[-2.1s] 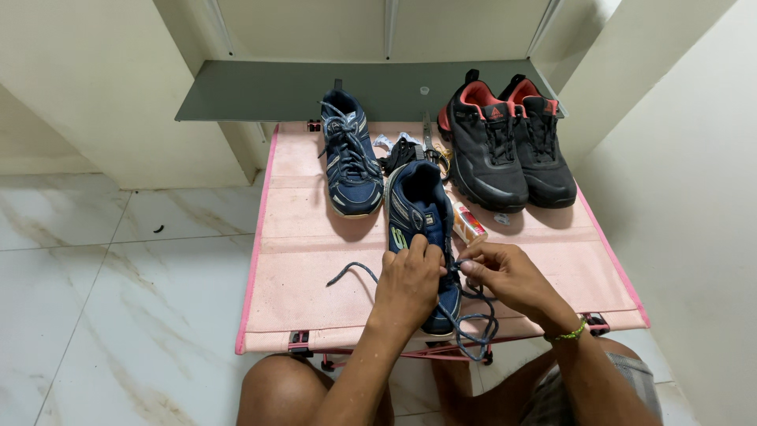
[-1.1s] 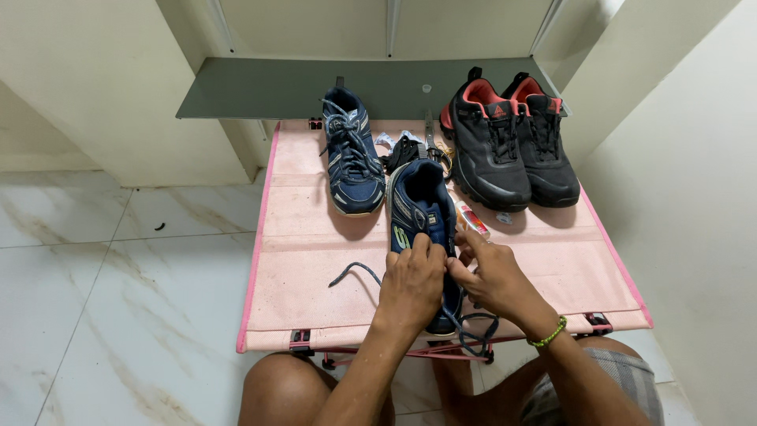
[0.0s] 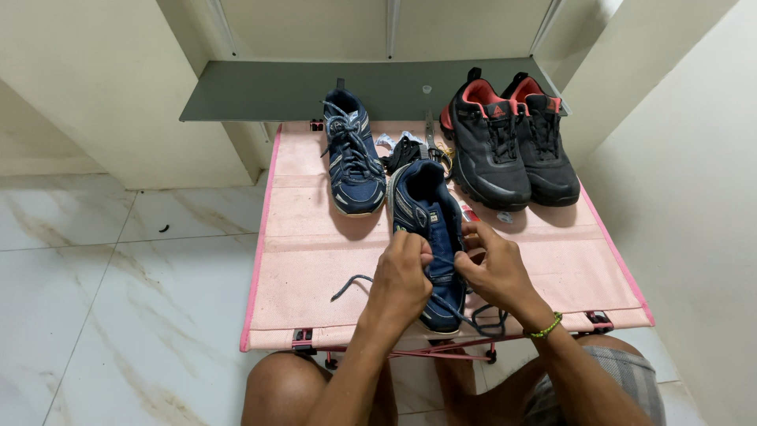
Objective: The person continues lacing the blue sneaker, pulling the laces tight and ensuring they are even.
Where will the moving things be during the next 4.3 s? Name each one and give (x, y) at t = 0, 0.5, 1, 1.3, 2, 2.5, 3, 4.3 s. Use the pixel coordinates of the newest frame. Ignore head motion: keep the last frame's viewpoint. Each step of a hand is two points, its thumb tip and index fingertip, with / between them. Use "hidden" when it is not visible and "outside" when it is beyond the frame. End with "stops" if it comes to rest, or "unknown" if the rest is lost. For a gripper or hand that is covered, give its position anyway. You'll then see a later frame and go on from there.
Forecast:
blue-gray shoelace: (444, 279) (443, 271) (437, 272) (441, 261) (433, 275) (428, 285) (420, 279) (419, 276)
left hand: (425, 253)/(427, 258) (427, 248)/(426, 257) (444, 248)/(444, 247) (435, 246)/(431, 238) (419, 248)/(416, 250) (416, 264)/(401, 239) (408, 269)/(402, 243) (415, 265)/(408, 249)
right hand: (460, 253)/(459, 233) (458, 258)/(458, 238) (439, 271)/(433, 241) (452, 258)/(450, 248) (446, 256)/(442, 256) (435, 260)/(435, 261) (421, 262)/(424, 263) (425, 266)/(433, 270)

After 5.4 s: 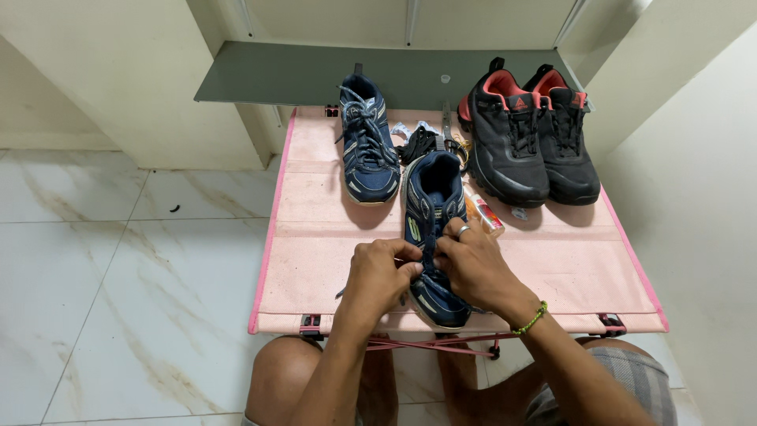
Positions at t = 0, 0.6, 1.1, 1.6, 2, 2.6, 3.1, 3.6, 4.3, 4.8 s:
left hand: (416, 265)/(419, 254) (426, 265)/(427, 262) (424, 264)/(426, 258) (424, 263)/(424, 262) (426, 262)/(422, 266) (425, 271)/(420, 250) (429, 271)/(420, 246) (418, 242)/(414, 241) (414, 247)/(414, 240) (422, 266)/(416, 242)
right hand: (434, 261)/(441, 261) (433, 258)/(441, 262) (432, 259)/(439, 264) (433, 255)/(441, 266) (433, 265)/(441, 269) (433, 261)/(440, 260) (428, 259)/(439, 266) (425, 261)/(425, 261) (425, 258)/(435, 261) (426, 256)/(434, 263)

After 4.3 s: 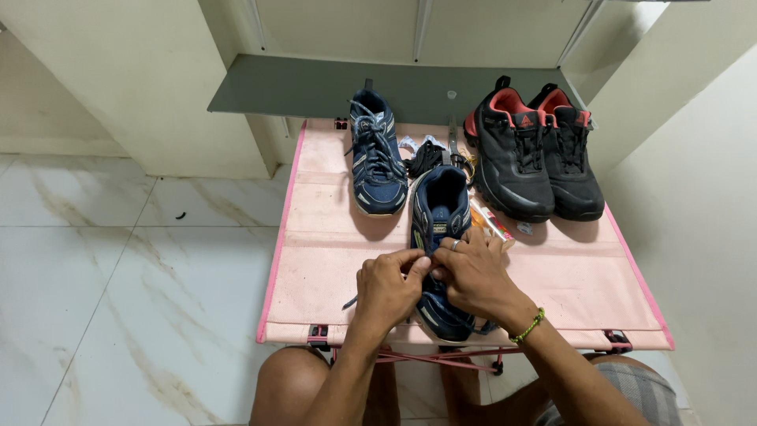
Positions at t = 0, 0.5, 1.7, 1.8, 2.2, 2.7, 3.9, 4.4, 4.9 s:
blue-gray shoelace: (434, 282) (436, 285) (438, 284) (438, 283) (437, 284) (437, 285) (425, 267) (425, 269) (437, 281)
left hand: (423, 259)/(423, 253) (430, 278)/(424, 255) (434, 283)/(431, 271) (432, 281)/(429, 272) (435, 276)/(429, 273) (438, 269)/(425, 274) (407, 246)/(406, 262) (417, 259)/(418, 270) (434, 264)/(425, 280)
right hand: (432, 271)/(442, 274) (434, 268)/(442, 276) (432, 270)/(442, 280) (434, 271)/(442, 280) (436, 268)/(448, 281) (432, 260)/(449, 284) (447, 278)/(442, 277) (447, 271)/(435, 273) (459, 264)/(441, 258)

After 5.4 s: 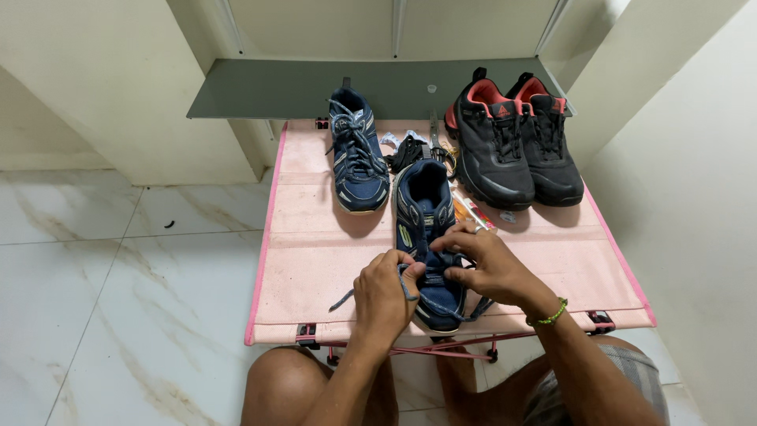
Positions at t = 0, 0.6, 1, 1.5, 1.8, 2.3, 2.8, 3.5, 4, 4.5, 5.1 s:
blue-gray shoelace: (423, 276) (420, 278) (418, 278) (420, 276) (424, 269) (415, 261) (424, 273) (422, 271) (420, 266) (419, 267) (426, 271)
left hand: (424, 261)/(409, 269) (424, 261)/(412, 271) (421, 263)/(415, 267) (422, 250)/(412, 258) (411, 267)/(406, 262) (388, 233)/(380, 244) (424, 248)/(408, 277) (416, 243)/(407, 266) (430, 251)/(409, 264) (437, 256)/(413, 266) (424, 262)/(412, 266)
right hand: (444, 271)/(432, 246) (452, 272)/(448, 258) (451, 266)/(430, 237) (454, 257)/(445, 247) (451, 258)/(449, 250) (462, 260)/(442, 246) (460, 264)/(437, 242) (456, 259)/(429, 240) (465, 273)/(433, 237) (462, 264)/(433, 239) (460, 265)/(438, 242)

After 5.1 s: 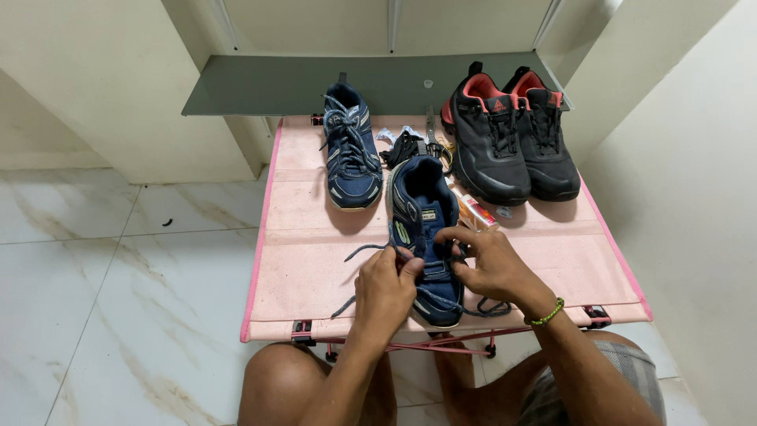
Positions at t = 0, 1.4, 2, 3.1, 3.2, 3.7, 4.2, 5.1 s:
left hand: (420, 257)/(409, 261) (429, 257)/(409, 254) (410, 254)/(408, 264) (407, 253)/(400, 264) (402, 252)/(399, 263) (399, 250)/(398, 262) (418, 254)/(407, 265) (399, 253)/(397, 262)
right hand: (457, 261)/(435, 237) (456, 263)/(435, 240) (454, 261)/(434, 236) (452, 263)/(431, 231) (452, 262)/(432, 229) (449, 260)/(429, 226) (451, 259)/(429, 227) (445, 260)/(447, 262)

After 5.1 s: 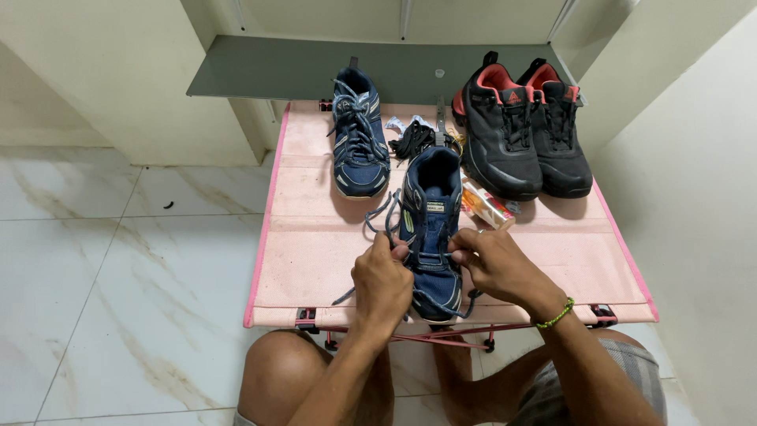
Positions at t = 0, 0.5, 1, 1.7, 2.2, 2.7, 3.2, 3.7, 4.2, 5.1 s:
blue-gray shoelace: (421, 258) (428, 260) (426, 260) (432, 260) (437, 259) (424, 255) (438, 254) (452, 255) (452, 255) (443, 259)
left hand: (405, 244)/(402, 253) (420, 239)/(414, 253) (403, 237)/(406, 255) (420, 248)/(415, 258) (417, 238)/(413, 253) (421, 240)/(421, 255) (418, 239)/(419, 256) (418, 242)/(417, 258) (442, 253)/(420, 258) (425, 245)/(420, 257)
right hand: (451, 253)/(453, 255) (450, 255)/(453, 254) (447, 249)/(450, 256) (453, 264)/(454, 252) (455, 259)/(468, 230) (429, 297)/(429, 291) (442, 256)/(450, 213) (501, 214)/(504, 200) (472, 262)/(476, 249) (454, 266)/(473, 235)

